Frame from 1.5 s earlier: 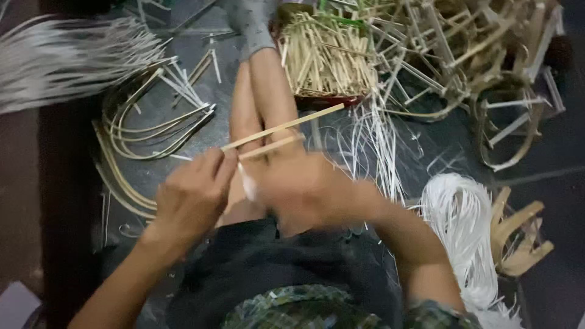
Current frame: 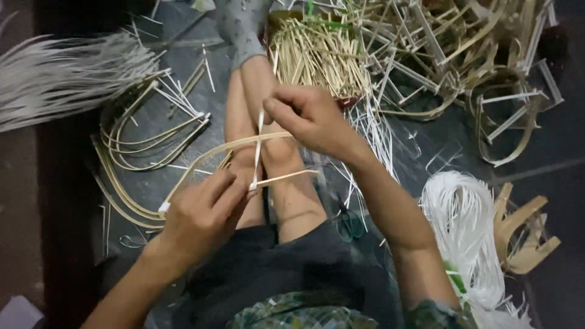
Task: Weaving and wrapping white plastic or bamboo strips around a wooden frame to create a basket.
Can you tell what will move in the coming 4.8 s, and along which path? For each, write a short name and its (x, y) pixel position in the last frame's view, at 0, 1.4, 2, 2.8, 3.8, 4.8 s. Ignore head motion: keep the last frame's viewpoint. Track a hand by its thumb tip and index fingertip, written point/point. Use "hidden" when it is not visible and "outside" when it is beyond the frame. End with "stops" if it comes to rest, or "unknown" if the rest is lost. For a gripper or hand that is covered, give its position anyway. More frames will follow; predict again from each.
curved bamboo frame with white-wrapped crossbar: (212, 154) (233, 155) (210, 162) (200, 163) (219, 169) (213, 169)
white plastic strip: (259, 146) (284, 188) (252, 166) (253, 157) (256, 184) (255, 215)
left hand: (245, 194)/(245, 181) (225, 173)/(225, 159) (239, 184)/(248, 159) (242, 197)/(244, 182) (234, 184)/(239, 166) (231, 187)/(239, 167)
right hand: (269, 108)/(269, 118) (318, 158)/(315, 142) (264, 149)/(264, 153) (262, 131)/(268, 135) (271, 199)/(263, 195) (269, 224)/(266, 234)

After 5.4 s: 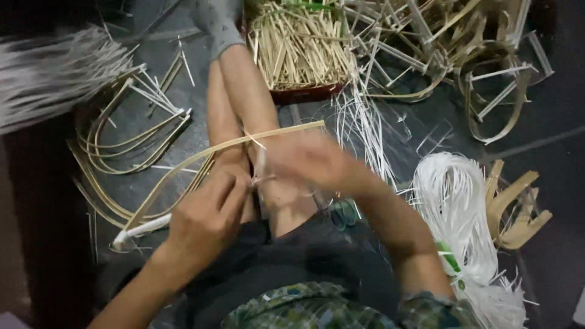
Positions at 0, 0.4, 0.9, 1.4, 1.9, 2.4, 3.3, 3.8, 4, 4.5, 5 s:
curved bamboo frame with white-wrapped crossbar: (194, 159) (195, 171) (192, 162) (191, 162) (195, 163) (211, 169) (247, 221) (221, 247) (211, 263) (205, 288) (200, 296)
white plastic strip: (260, 164) (268, 190) (252, 168) (258, 167) (265, 165) (274, 244) (288, 241) (291, 248) (300, 271) (305, 284) (273, 240)
left hand: (239, 200)/(243, 183) (233, 190)/(235, 173) (244, 199)/(243, 187) (247, 205)/(247, 190) (256, 208)/(253, 197) (232, 198)/(239, 192) (292, 127)/(293, 100) (283, 137)/(292, 129) (263, 197)/(271, 184) (285, 257)/(268, 221) (273, 251)/(260, 229)
right hand: (276, 158)/(274, 173) (288, 184)/(290, 182) (263, 149)/(261, 147) (269, 137)/(264, 149) (271, 141)/(269, 144) (290, 239)/(288, 234) (345, 184)/(344, 179) (312, 210)/(311, 206) (295, 225)/(294, 221) (282, 229)/(278, 224) (268, 215)/(269, 214)

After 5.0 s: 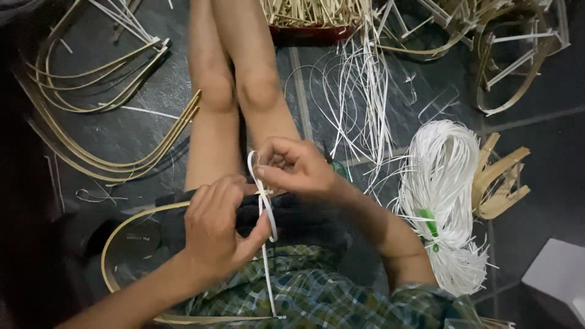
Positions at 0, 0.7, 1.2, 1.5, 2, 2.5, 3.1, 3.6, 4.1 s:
curved bamboo frame with white-wrapped crossbar: (183, 263) (188, 268) (184, 271) (184, 268) (183, 269) (178, 269) (177, 270) (192, 243) (205, 255)
white plastic strip: (265, 201) (237, 230) (288, 154) (329, 128) (275, 236) (317, 184) (267, 178) (290, 161) (265, 159)
left hand: (266, 214)/(252, 190) (268, 227)/(257, 198) (259, 217)/(261, 202) (257, 217)/(257, 199) (252, 225)/(260, 201) (246, 225)/(258, 200) (238, 225)/(254, 201) (214, 159)/(219, 145) (240, 171)/(250, 156)
right hand: (260, 172)/(261, 172) (253, 184)/(256, 176) (309, 122)/(310, 124) (348, 121)/(352, 131) (296, 251)/(279, 238) (280, 207)/(280, 219) (278, 160)/(282, 178) (342, 170)/(341, 166) (262, 163)/(258, 155)

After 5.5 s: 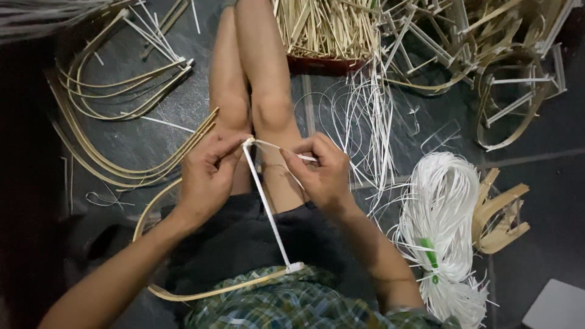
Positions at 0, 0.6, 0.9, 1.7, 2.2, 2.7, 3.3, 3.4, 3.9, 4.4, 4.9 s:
curved bamboo frame with white-wrapped crossbar: (201, 238) (202, 244) (205, 243) (214, 227) (208, 244) (228, 266) (254, 290) (261, 294) (225, 198) (242, 146) (283, 73)
white plastic strip: (288, 152) (289, 160) (282, 160) (283, 144) (286, 164) (288, 181) (245, 168) (236, 152) (353, 103) (313, 170) (334, 149)
left hand: (240, 148)/(247, 135) (251, 159)/(260, 147) (264, 164)/(276, 154) (263, 153)/(271, 143) (266, 162)/(273, 151) (267, 184)/(278, 174) (299, 240)/(309, 244) (301, 245)/(306, 252) (266, 142)/(264, 147) (264, 91)/(269, 84) (296, 120)/(307, 101)
right hand: (285, 152)/(291, 152) (278, 159)/(282, 150) (282, 163)/(276, 146) (300, 155)/(294, 146) (304, 193)/(303, 182) (321, 195)/(321, 205) (244, 168)/(236, 153) (233, 139)/(240, 137) (372, 123)/(362, 125) (342, 207)/(338, 218) (342, 217)/(349, 203)

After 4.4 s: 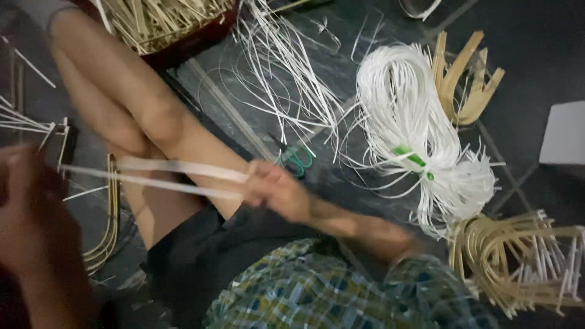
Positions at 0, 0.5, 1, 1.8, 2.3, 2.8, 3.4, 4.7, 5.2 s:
curved bamboo frame with white-wrapped crossbar: (137, 183) (88, 95) (99, 100) outside stops
white plastic strip: (197, 169) (177, 146) (178, 124) hidden hidden hidden hidden hidden hidden
green-handled scissors: (294, 157) (289, 158) (273, 209) (289, 152) stops
curved bamboo strip: hidden hidden hidden hidden outside outside outside (23, 202) (25, 205)
short bamboo stick: hidden hidden hidden hidden hidden (125, 26) (85, 58) hidden hidden
left hand: (62, 137)/(66, 124) (99, 152)/(82, 128) (160, 171)/(153, 168) (49, 174)/(39, 168) (36, 183)/(32, 174) outside (50, 194)/(5, 178) (131, 233)/(116, 230) unknown
right hand: (253, 181)/(258, 193) (300, 166)/(298, 149) (255, 214)/(243, 198) (279, 159)/(288, 152) (175, 83)/(173, 74) (119, 25)/(124, 15) (87, 47)/(91, 53) (136, 240)/(120, 236) (330, 91)/(333, 94)

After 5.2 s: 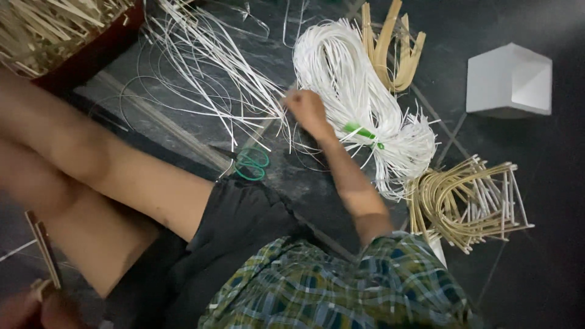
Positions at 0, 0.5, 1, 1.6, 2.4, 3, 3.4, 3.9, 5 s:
short bamboo stick: hidden hidden hidden (86, 308) (120, 317) (61, 323) (63, 324) (40, 328) (86, 307)
white plastic strip: (279, 99) (273, 93) outside (138, 260) (100, 279) (81, 277) (87, 288) (82, 301) (98, 247)
right hand: (282, 99)/(285, 101) (275, 92)/(280, 96) (80, 290)/(23, 283) (159, 203)/(150, 192) (87, 270)/(85, 276) (90, 267)/(72, 270) (91, 287)/(92, 278) (99, 303)/(94, 294) (86, 239)/(103, 214)

